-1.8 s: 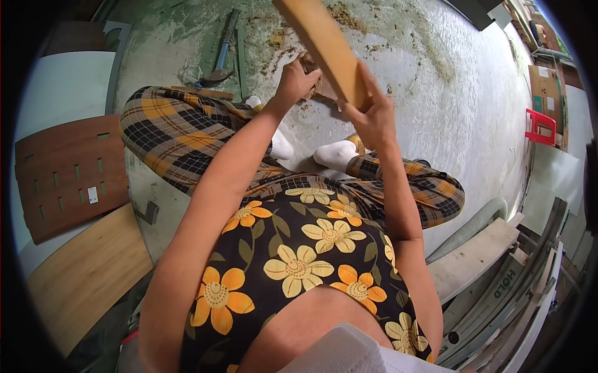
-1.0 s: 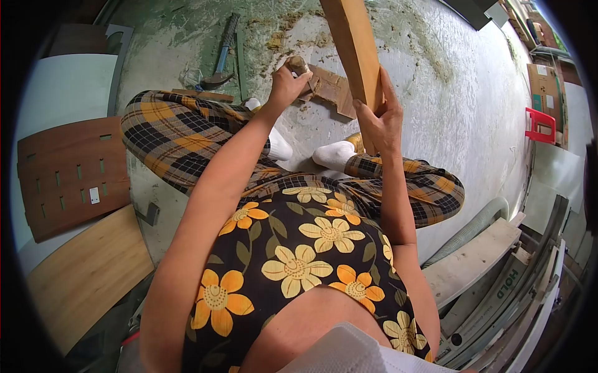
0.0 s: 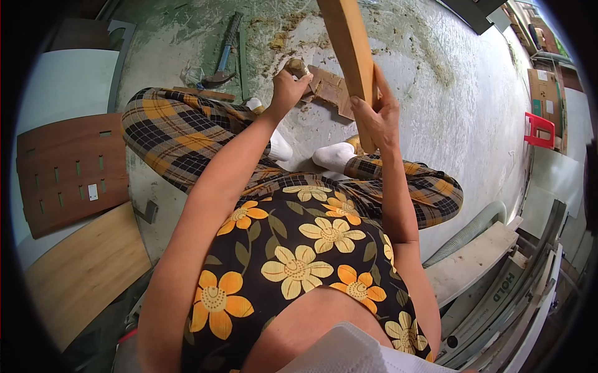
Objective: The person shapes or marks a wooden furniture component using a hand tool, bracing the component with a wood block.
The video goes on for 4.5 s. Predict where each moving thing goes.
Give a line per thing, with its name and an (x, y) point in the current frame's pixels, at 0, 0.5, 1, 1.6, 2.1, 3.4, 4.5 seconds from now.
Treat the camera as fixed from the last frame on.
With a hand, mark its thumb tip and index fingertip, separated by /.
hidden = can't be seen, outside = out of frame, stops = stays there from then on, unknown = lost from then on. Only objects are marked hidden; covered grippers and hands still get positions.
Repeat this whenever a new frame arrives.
long light wooden block: (355, 58) (312, 75) (341, 54) (367, 61) (365, 65) (378, 80) (389, 75)
wood-handled chisel: (297, 70) (297, 70) (296, 71) (285, 68) (297, 69) (281, 70) (309, 70)
left hand: (311, 78)/(302, 75) (318, 81)/(309, 72) (310, 79)/(300, 76) (297, 70)/(296, 79) (310, 76)/(301, 75) (291, 69)/(288, 72) (322, 76)/(310, 70)
right hand: (354, 99)/(370, 66) (330, 122)/(341, 82) (339, 101)/(362, 60) (365, 100)/(380, 71) (361, 103)/(382, 68) (375, 100)/(383, 82) (373, 111)/(404, 76)

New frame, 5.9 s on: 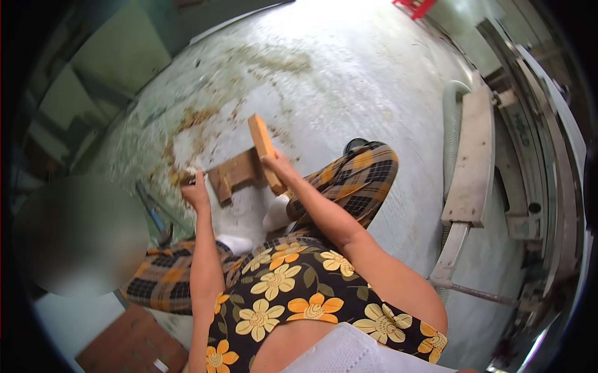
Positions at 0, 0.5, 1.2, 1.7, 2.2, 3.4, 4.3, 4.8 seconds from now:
long light wooden block: (265, 151) (268, 152) (272, 165) (270, 173) (265, 170) (256, 167) (254, 161) (239, 145)
wood-handled chisel: (191, 178) (202, 168) (199, 169) (193, 170) (196, 172) (202, 164) (211, 161) (221, 162)
left hand: (199, 170)/(195, 173) (212, 161)/(204, 161) (210, 165)/(198, 164) (204, 166)/(192, 165) (208, 165)/(194, 165) (213, 159)/(200, 158) (222, 158)/(208, 154) (232, 162)/(222, 154)
right hand: (262, 158)/(262, 155) (261, 153)/(260, 159) (268, 159)/(261, 169) (265, 169)/(264, 177) (260, 169)/(261, 176) (253, 177)/(256, 176) (252, 174)/(256, 167) (251, 179)/(252, 145)

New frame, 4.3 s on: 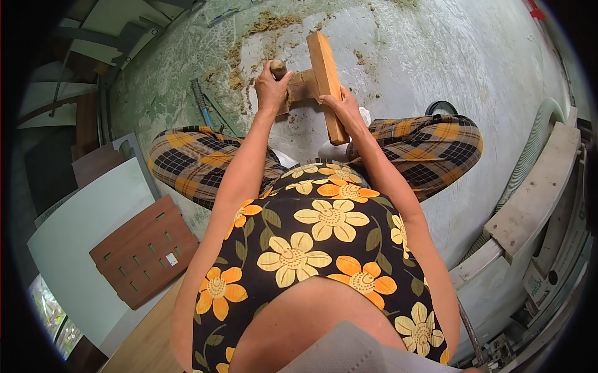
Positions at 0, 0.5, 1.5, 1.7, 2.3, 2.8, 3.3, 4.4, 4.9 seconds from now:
long light wooden block: (327, 84) (313, 64) (329, 63) (326, 63) (306, 72) (319, 67) (307, 65) (304, 67) (303, 74)
wood-handled chisel: (278, 72) (290, 75) (286, 67) (287, 68) (289, 76) (297, 72) (285, 73) (283, 77) (290, 82)
left hand: (292, 72)/(276, 64) (302, 78)/(293, 67) (298, 71)/(285, 60) (299, 72)/(287, 63) (301, 76)/(295, 70) (306, 79)/(297, 66) (297, 77)/(287, 65) (292, 80)/(284, 72) (301, 83)/(295, 72)
right hand: (321, 98)/(328, 91) (317, 105)/(329, 68) (329, 97)/(347, 63) (326, 98)/(344, 66) (320, 110)/(328, 72) (331, 107)/(342, 70) (319, 108)/(332, 65) (317, 112)/(328, 69) (319, 114)/(328, 74)

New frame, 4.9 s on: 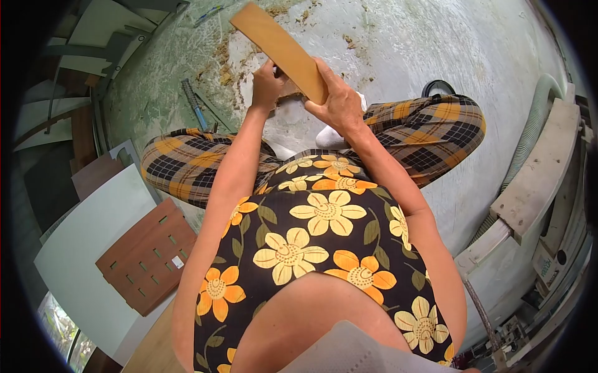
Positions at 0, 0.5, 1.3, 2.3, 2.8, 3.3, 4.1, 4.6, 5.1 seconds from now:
long light wooden block: (290, 61) (295, 61) (327, 55) (314, 60) (308, 60) (311, 59) (303, 60) stops
wood-handled chisel: (278, 72) (284, 73) (250, 66) (241, 71) (250, 58) (249, 61) (245, 59) (246, 63) (243, 75)
left hand: (290, 72)/(283, 62) (294, 74)/(287, 64) (261, 64)/(250, 58) (250, 68)/(239, 67) (264, 58)/(249, 52) (259, 58)/(247, 55) (250, 54)/(234, 52) (258, 59)/(236, 57) (254, 73)/(242, 68)
right hand: (310, 101)/(315, 59) (313, 99)/(319, 59) (323, 81)/(339, 55) (314, 86)/(329, 58) (308, 87)/(323, 59) (309, 86)/(324, 58) (304, 88)/(316, 62) stops

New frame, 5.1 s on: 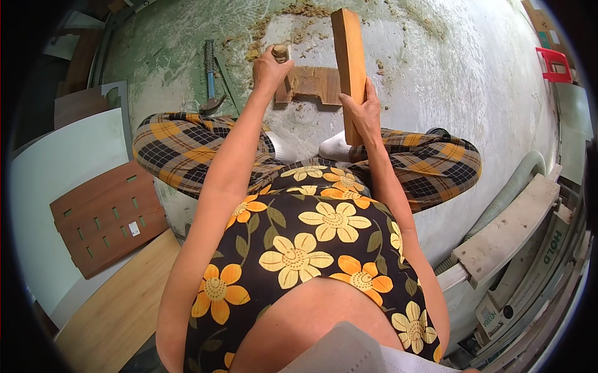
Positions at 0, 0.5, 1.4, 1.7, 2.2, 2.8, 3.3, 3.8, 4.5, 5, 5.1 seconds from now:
long light wooden block: (351, 72) (353, 71) (359, 72) (359, 71) (358, 73) (346, 41) (331, 56) (359, 64) (363, 60) (364, 77) (357, 82)
wood-handled chisel: (281, 58) (284, 64) (272, 56) (277, 54) (285, 50) (296, 40) (281, 41) (290, 42) (325, 59) (332, 67) (331, 70)
notched brown wooden component: (309, 82) (309, 82) (318, 70) stops
left hand: (294, 61)/(282, 51) (296, 66)/(283, 60) (283, 50)/(270, 52) (289, 50)/(276, 49) (299, 49)/(285, 46) (309, 43)/(297, 34) (295, 42)/(285, 43) (303, 41)/(289, 38) (329, 62)/(322, 50) (333, 68)/(334, 59) (336, 71)/(339, 64)
right hand: (343, 97)/(360, 76) (344, 96)/(360, 76) (349, 93)/(362, 77) (348, 93)/(362, 78) (347, 95)/(363, 77) (337, 75)/(360, 42) (332, 87)/(345, 59) (352, 91)/(367, 72) (343, 102)/(380, 69) (346, 114)/(373, 86) (344, 114)/(368, 90)

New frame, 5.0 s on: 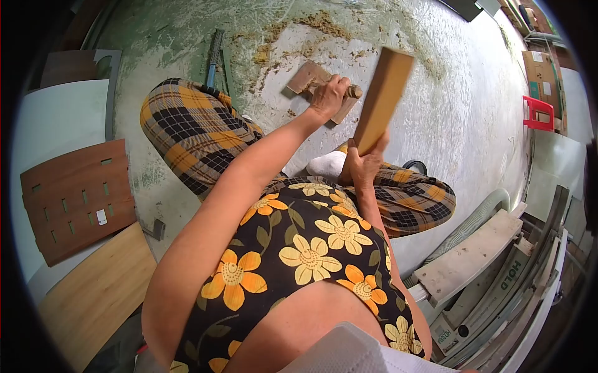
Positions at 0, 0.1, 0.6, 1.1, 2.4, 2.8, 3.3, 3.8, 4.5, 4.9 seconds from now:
long light wooden block: (377, 110) (368, 112) (390, 115) (408, 115) (401, 121) (419, 135) (397, 127) (410, 120) (371, 121) (392, 117)
wood-handled chisel: (343, 90) (341, 93) (347, 99) (343, 94) (348, 96) (346, 93) (352, 100) (347, 92) stops
left hand: (343, 92)/(346, 83) (345, 95)/(349, 89) (347, 97)/(352, 93) (343, 95)/(349, 87) (347, 96)/(355, 89) (345, 95)/(351, 85) (350, 98)/(358, 93) (346, 91)/(354, 83) (346, 90)/(351, 87) (345, 88)/(353, 80)
right hand: (352, 140)/(383, 120) (350, 139)/(375, 121) (365, 138)/(392, 125) (376, 140)/(409, 127) (372, 143)/(399, 131) (378, 148)/(412, 137) (378, 140)/(395, 133) (382, 140)/(410, 127) (356, 140)/(374, 126) (368, 138)/(390, 124)

